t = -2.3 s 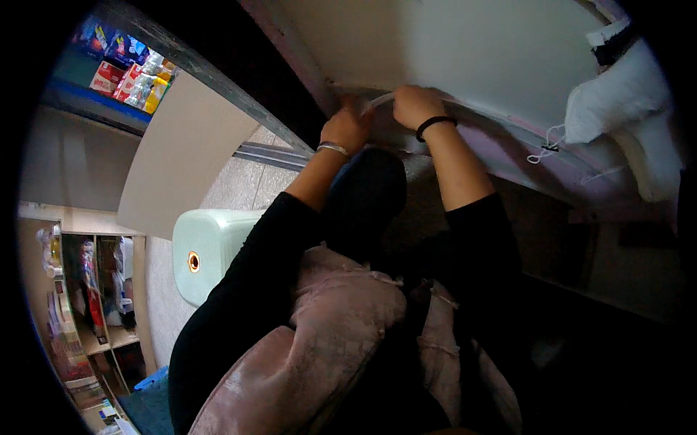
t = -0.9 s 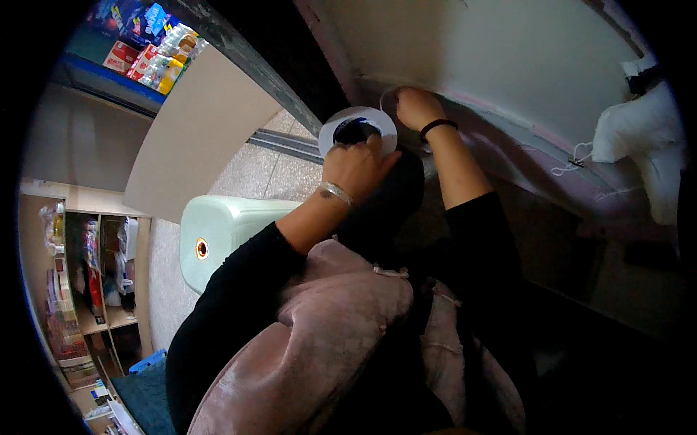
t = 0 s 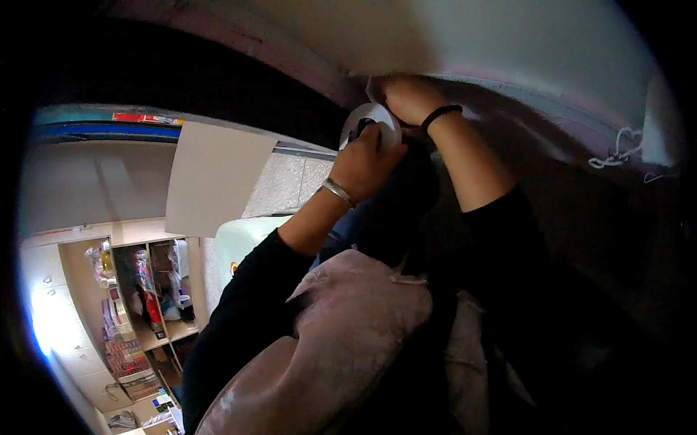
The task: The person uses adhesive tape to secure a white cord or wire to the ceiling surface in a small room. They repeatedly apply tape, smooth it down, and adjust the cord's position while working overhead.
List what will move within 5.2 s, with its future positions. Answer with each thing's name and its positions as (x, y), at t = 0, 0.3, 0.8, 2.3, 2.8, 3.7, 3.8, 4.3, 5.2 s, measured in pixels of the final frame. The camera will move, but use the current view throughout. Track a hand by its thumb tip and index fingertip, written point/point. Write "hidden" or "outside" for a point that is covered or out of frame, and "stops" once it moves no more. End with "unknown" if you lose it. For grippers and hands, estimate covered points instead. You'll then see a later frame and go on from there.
white tape roll: (370, 130) (360, 130) (358, 132) (349, 126) (346, 128) (352, 133) (351, 137) (348, 146) (397, 144)
left hand: (394, 152)/(374, 141) (395, 147)/(367, 136) (372, 121)/(369, 126) (349, 102)/(346, 89) (353, 105)/(355, 99) (364, 117)/(361, 112) (362, 118)/(359, 112) (346, 110)/(350, 108) (398, 167)/(406, 168)
right hand: (378, 100)/(374, 96) (374, 98)/(372, 98) (359, 103)/(357, 101) (363, 105)/(341, 81) (352, 105)/(339, 81) (346, 89)/(347, 89) (342, 89)/(341, 88) (338, 89)/(336, 86) (365, 104)/(355, 76)

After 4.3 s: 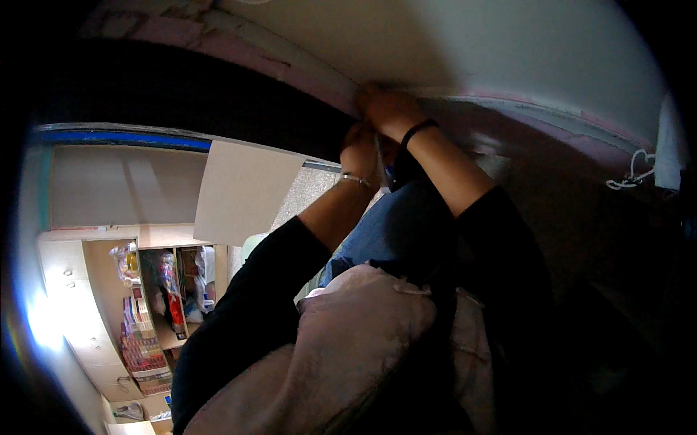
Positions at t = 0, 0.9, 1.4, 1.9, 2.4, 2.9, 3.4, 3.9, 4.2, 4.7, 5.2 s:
white tape roll: (381, 161) (426, 164) (432, 161) (534, 226) (621, 255) (538, 344) outside outside outside hidden hidden
left hand: (380, 126)/(383, 124) (426, 186)/(434, 187) (434, 183)/(441, 183) (499, 243)/(511, 243) (600, 269)/(603, 263) (509, 367)/(534, 348) unknown
right hand: (371, 106)/(370, 102) (397, 120)/(387, 93) (378, 112)/(388, 85) (455, 227)/(469, 200) (484, 287)/(498, 272) (452, 324)/(469, 310) outside outside outside unknown

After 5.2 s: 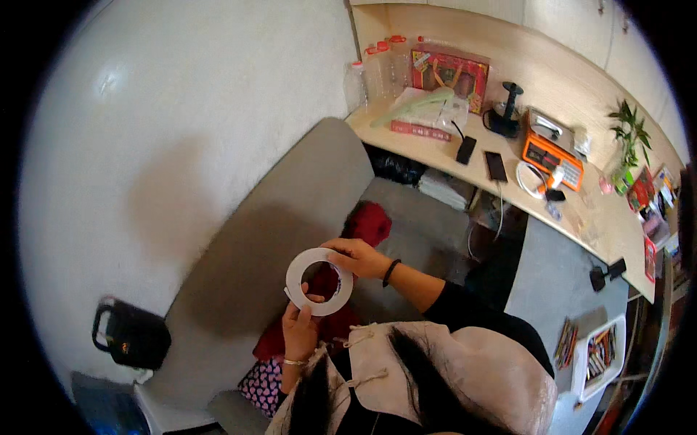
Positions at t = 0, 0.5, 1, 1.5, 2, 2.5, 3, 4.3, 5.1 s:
white tape roll: (319, 282) (375, 160) (403, 49) (391, 43) (410, 31) outside outside outside hidden
light wood cabinet door with metal handle: (479, 8) (479, 8) outside outside outside outside stops
left hand: (309, 304)/(307, 285) (364, 181)/(359, 168) (395, 62)/(389, 55) (388, 54)/(382, 49) (396, 44)/(396, 40) (422, 12)/(414, 10) outside (375, 3)/outside (405, 0)/outside
right hand: (330, 256)/(323, 251) (396, 115)/(391, 110) outside outside outside (458, 4)/(456, 3) outside outside (501, 62)/(501, 57)

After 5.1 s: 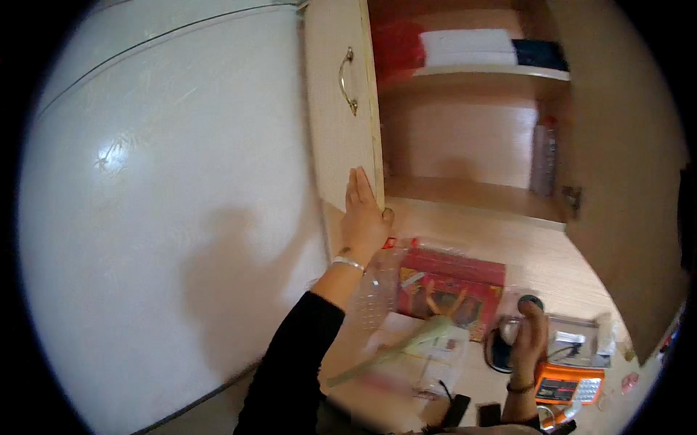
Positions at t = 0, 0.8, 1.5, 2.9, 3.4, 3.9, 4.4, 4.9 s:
light wood cabinet door with metal handle: (626, 163) (506, 128) (468, 171) hidden hidden hidden hidden hidden
light wood cabinet door with metal handle: (343, 109) (358, 134) (358, 134) hidden hidden hidden hidden hidden
left hand: (382, 206)/(355, 168) outside/(279, 412) outside unknown
right hand: (526, 320)/(528, 307) (419, 234)/(411, 200) (391, 261)/(393, 241) unknown

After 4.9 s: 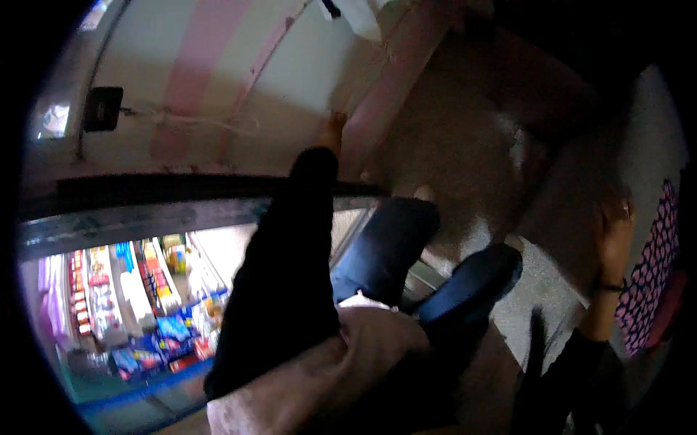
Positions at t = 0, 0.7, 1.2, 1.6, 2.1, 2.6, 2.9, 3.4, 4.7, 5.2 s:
left hand: (328, 145)/(331, 125) (346, 205)/(347, 201) (336, 198)/(328, 182) (348, 146)/(347, 131) (319, 141)/(333, 129) (350, 68)/(362, 54) (372, 37)/(378, 23) (398, 18)/(400, 5) outside (352, 39)/(355, 26)
right hand: (591, 201)/(594, 190) (352, 155)/(347, 151) (308, 173)/(308, 172) (365, 117)/(365, 110) (370, 139)/(366, 133) (377, 135)/(374, 126) (376, 124)/(373, 120) (387, 115)/(385, 111) (403, 135)/(403, 129) (393, 154)/(391, 143)

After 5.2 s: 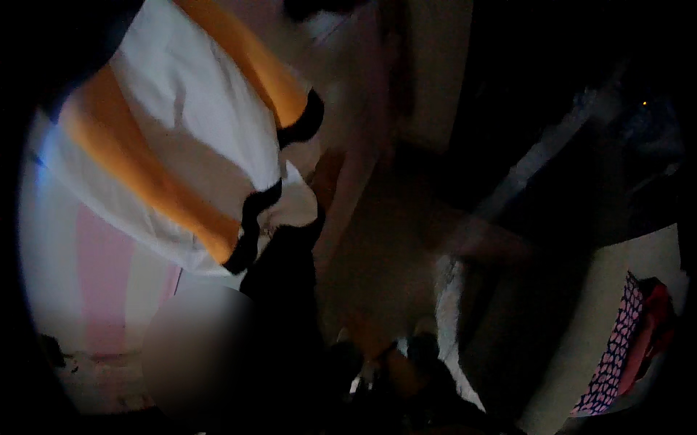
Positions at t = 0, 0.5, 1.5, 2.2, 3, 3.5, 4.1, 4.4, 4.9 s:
left hand: (305, 187)/(309, 169) (289, 235)/(297, 218) (251, 342)/(256, 333) (292, 398)/(293, 388) stops
right hand: (349, 330)/(347, 318) (313, 343)/(314, 338) (333, 333)/(334, 325) (263, 343)/(263, 336) (257, 343)/(258, 338) stops

